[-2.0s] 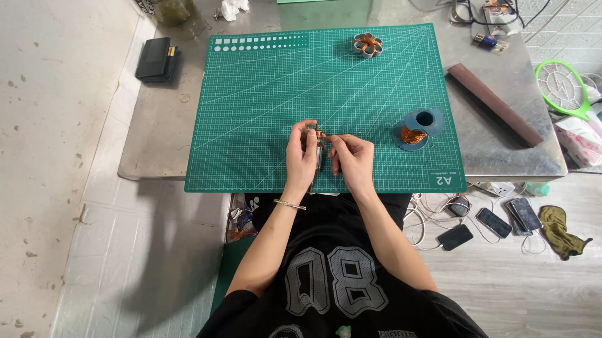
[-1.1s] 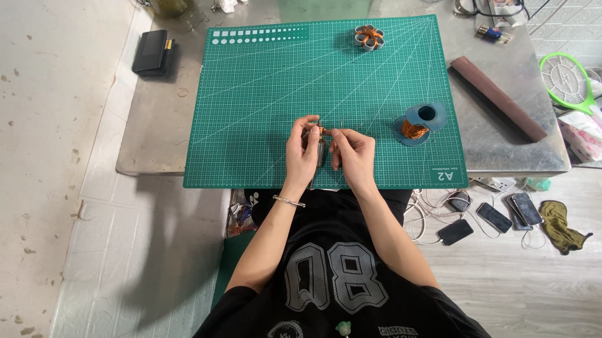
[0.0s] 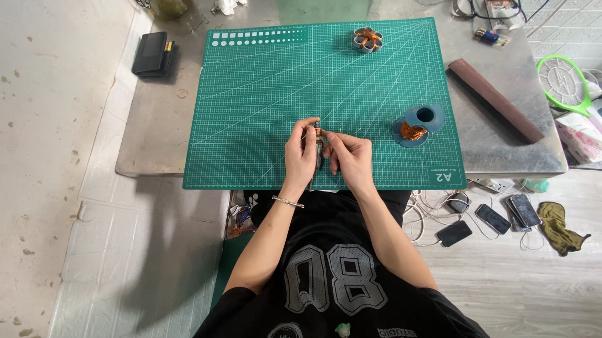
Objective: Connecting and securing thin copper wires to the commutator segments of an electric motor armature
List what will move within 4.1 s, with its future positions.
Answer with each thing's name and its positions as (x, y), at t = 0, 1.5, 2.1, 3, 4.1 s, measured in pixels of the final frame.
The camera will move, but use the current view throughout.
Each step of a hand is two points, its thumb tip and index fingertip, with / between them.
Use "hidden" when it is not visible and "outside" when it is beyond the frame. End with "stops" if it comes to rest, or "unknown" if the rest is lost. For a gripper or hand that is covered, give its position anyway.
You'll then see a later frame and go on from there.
left hand: (310, 131)/(319, 122) (309, 126)/(318, 118) (314, 135)/(316, 113) (325, 135)/(320, 114) (310, 129)/(316, 119)

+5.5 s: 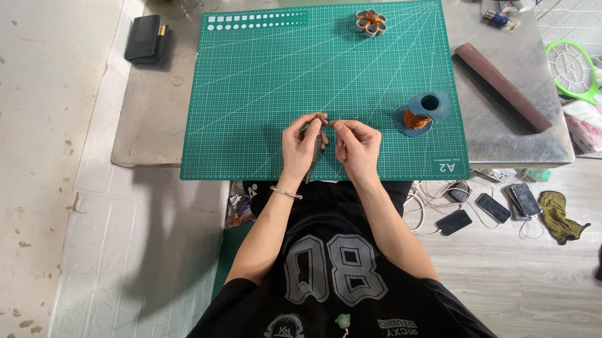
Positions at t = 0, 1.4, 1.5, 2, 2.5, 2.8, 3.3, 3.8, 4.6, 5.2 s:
right hand: (336, 124)/(331, 123) (334, 126)/(328, 128) (333, 126)/(328, 128) (336, 126)/(329, 125) (342, 126)/(334, 126) (331, 133)/(320, 128) (330, 132)/(319, 127) (329, 135)/(319, 128) (333, 129)/(328, 125) (334, 126)/(329, 126)

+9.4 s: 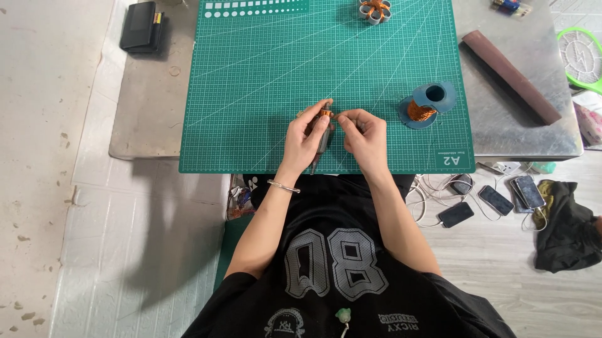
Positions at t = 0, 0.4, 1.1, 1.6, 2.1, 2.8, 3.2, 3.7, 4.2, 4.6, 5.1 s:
motor armature with copper commutator: (323, 136) (322, 132) (316, 109) (317, 110) (317, 109) (318, 110) (318, 110) (315, 109) (316, 110) stops
left hand: (328, 117)/(331, 99) (326, 115)/(332, 97) (327, 105)/(332, 83) (325, 106)/(332, 85) (328, 98)/(336, 87) (324, 98)/(336, 89) (326, 97)/(336, 90) (322, 99)/(332, 87) (324, 101)/(331, 84) (324, 110)/(332, 90) (331, 111)/(331, 87)
right hand: (341, 120)/(335, 118) (339, 120)/(336, 117) (339, 115)/(332, 102) (342, 115)/(334, 101) (340, 117)/(333, 103) (333, 109)/(333, 105) (335, 105)/(333, 104) (339, 110)/(332, 102) (340, 114)/(332, 104) (342, 115)/(336, 105) (344, 116)/(336, 107)

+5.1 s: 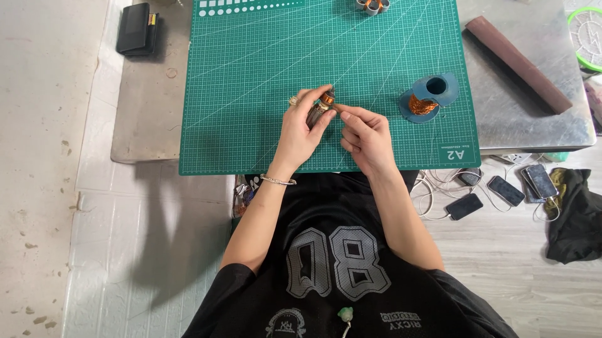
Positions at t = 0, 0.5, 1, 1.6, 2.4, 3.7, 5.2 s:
left hand: (329, 110)/(328, 85) (324, 106)/(331, 92) (324, 104)/(331, 95) (319, 109)/(330, 89) (321, 109)/(329, 90) (329, 115)/(328, 92) (325, 103)/(332, 99)
right hand: (343, 115)/(334, 105) (341, 116)/(333, 107) (339, 120)/(331, 107) (342, 119)/(334, 104) (345, 119)/(336, 104) (345, 121)/(337, 107) (340, 128)/(333, 111)

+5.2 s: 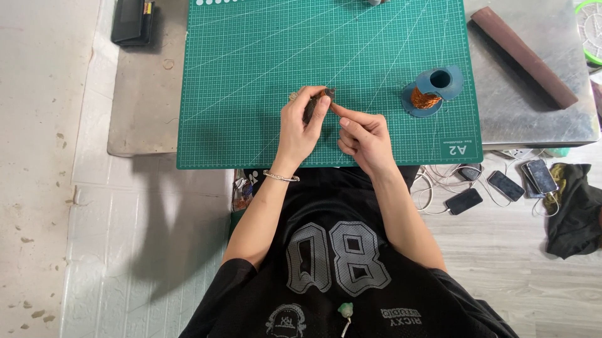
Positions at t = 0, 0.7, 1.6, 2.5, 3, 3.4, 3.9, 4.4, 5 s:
motor armature with copper commutator: (313, 107) (312, 108) (314, 107) (316, 107) (317, 108) (320, 112) (324, 117) stops
left hand: (325, 97)/(332, 92) (321, 105)/(329, 99) (320, 100)/(330, 93) (322, 101)/(330, 87) (324, 106)/(331, 89) (331, 111)/(332, 91) (331, 119)/(333, 107) (333, 124)/(329, 116) (336, 124)/(330, 114)
right hand: (340, 122)/(333, 104) (339, 126)/(330, 109) (341, 125)/(332, 105) (339, 129)/(332, 109) (342, 129)/(334, 110) (342, 128)/(334, 111) (342, 105)/(335, 102) (330, 99)/(325, 100) (324, 99)/(321, 96)

